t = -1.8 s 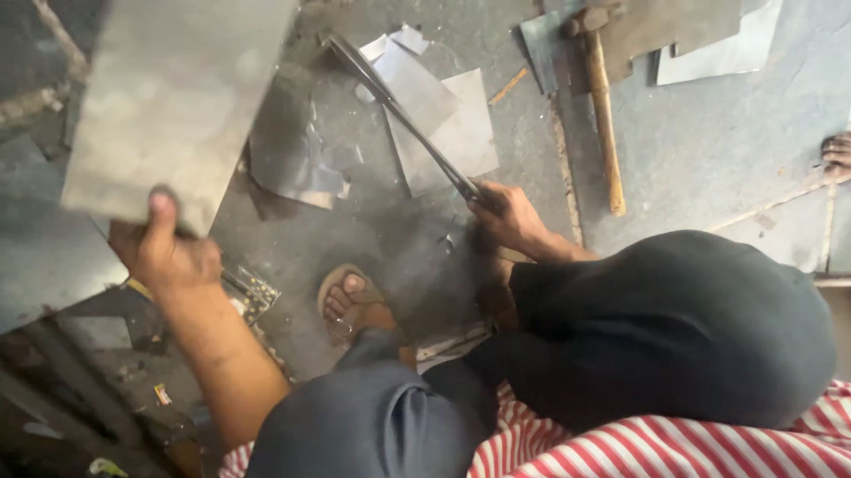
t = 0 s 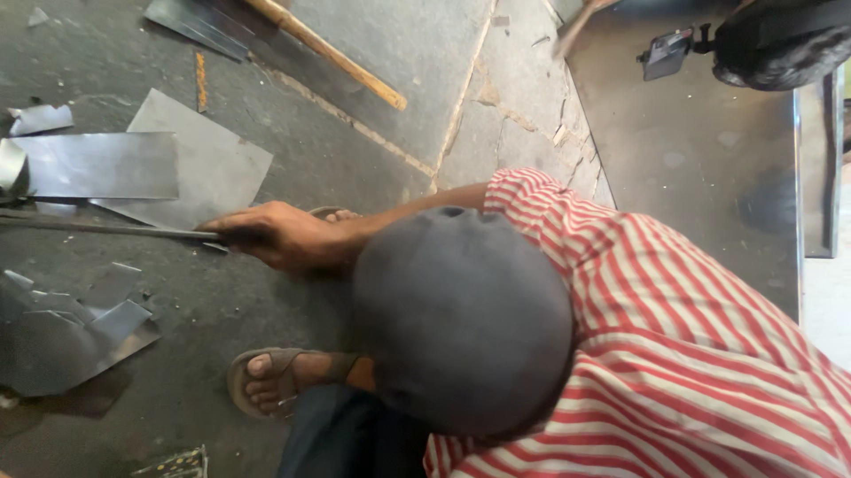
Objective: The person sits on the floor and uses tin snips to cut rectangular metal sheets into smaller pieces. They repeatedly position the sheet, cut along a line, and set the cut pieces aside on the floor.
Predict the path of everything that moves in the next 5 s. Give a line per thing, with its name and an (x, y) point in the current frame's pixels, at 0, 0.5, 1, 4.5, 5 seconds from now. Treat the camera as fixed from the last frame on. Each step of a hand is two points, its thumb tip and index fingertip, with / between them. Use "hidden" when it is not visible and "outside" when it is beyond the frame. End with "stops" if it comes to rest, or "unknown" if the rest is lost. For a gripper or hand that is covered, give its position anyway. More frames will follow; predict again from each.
long metal tin snips: (113, 228) (136, 226) (62, 356) (173, 250) (155, 259)
right hand: (230, 249)/(202, 231) (246, 237)/(214, 220) (190, 322)/(149, 316) (245, 262)/(254, 262) (236, 259)/(236, 256)

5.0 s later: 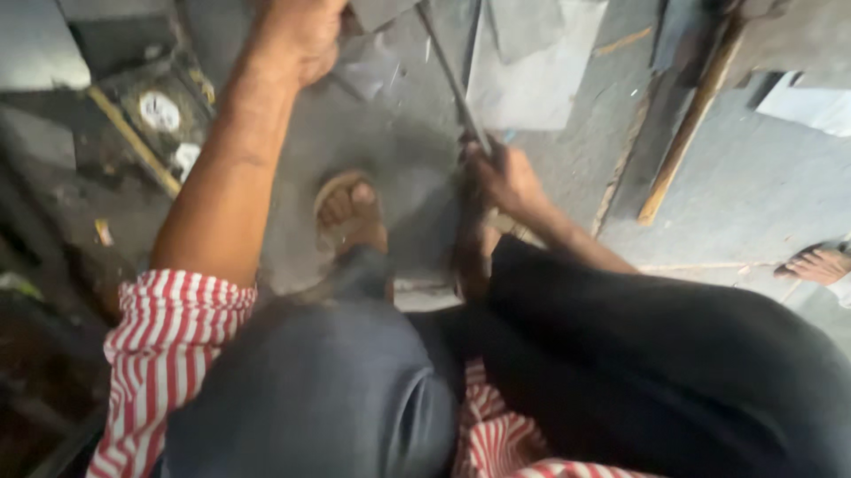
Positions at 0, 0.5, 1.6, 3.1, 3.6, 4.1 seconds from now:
long metal tin snips: (449, 73) (444, 70) (449, 86) (415, 111) stops
large rectangular metal sheet: hidden (382, 19) outside outside outside outside

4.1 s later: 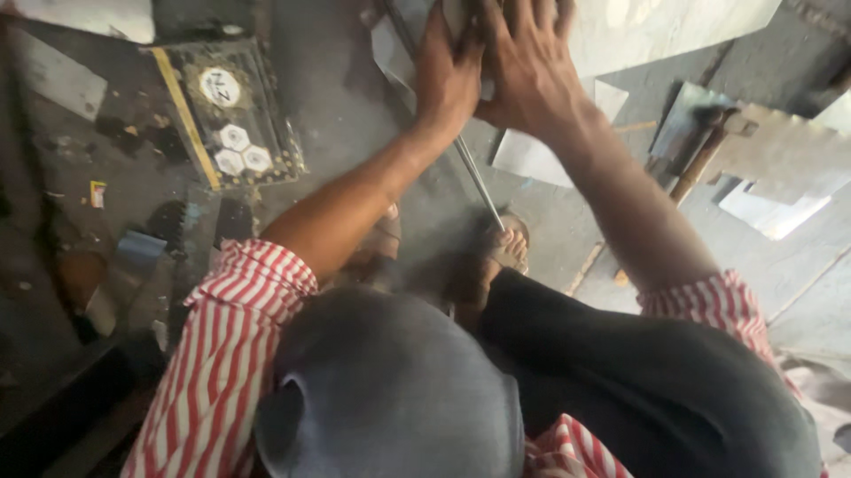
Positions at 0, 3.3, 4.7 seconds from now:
long metal tin snips: (459, 146) (469, 120) (460, 124)
large rectangular metal sheet: (612, 27) hidden (484, 72)
left hand: (478, 20)/outside (402, 41)/(394, 49) (407, 27)/(410, 30)
right hand: (470, 96)/outside (483, 192)/(482, 185) (483, 198)/(488, 174)

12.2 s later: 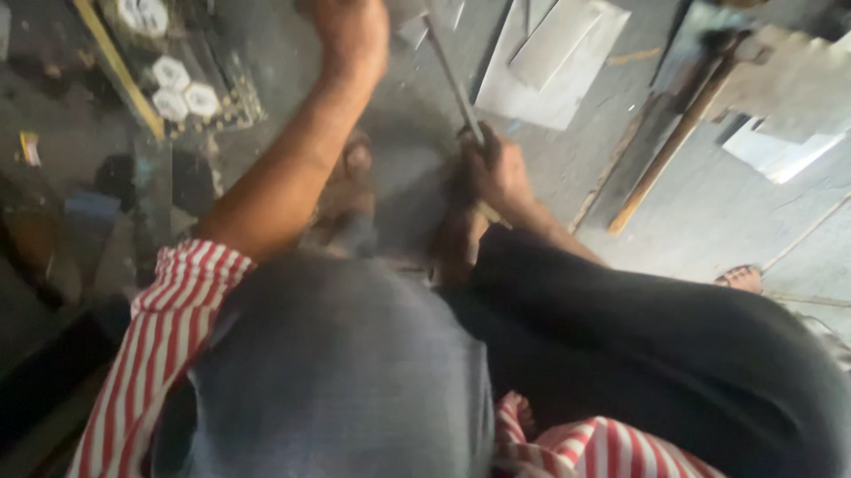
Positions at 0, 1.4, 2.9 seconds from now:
long metal tin snips: (452, 77) (452, 109) (414, 66)
large rectangular metal sheet: (404, 13) (443, 24) outside
right hand: (469, 140)/(477, 127) (454, 145)/(485, 80) (538, 88)/outside

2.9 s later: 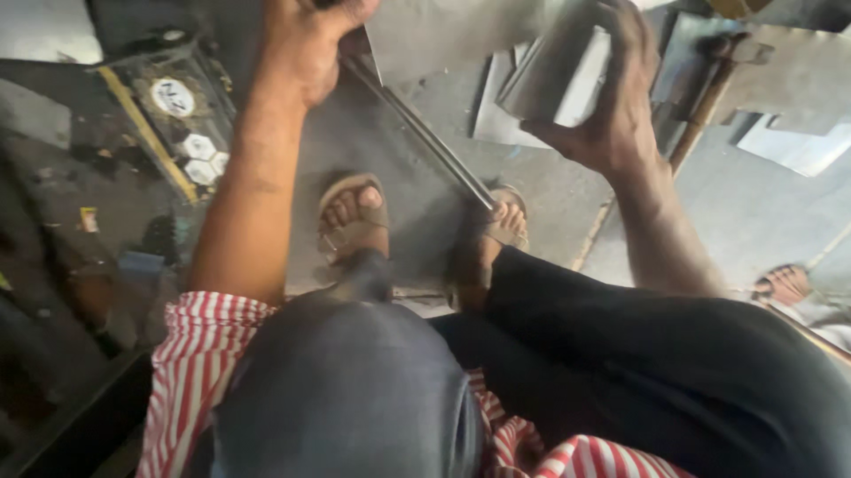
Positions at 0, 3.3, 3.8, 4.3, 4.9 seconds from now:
long metal tin snips: (406, 117) (434, 84) (431, 100) (443, 93) (446, 94)
large rectangular metal sheet: (445, 33) hidden hidden (388, 39) (395, 39)
small cut metal strip: (561, 69) (538, 78) stops
right hand: (526, 121)/(598, 18) (467, 177)/(464, 170) (459, 176)/(469, 158) (467, 160)/(471, 152) (469, 161)/(473, 149)

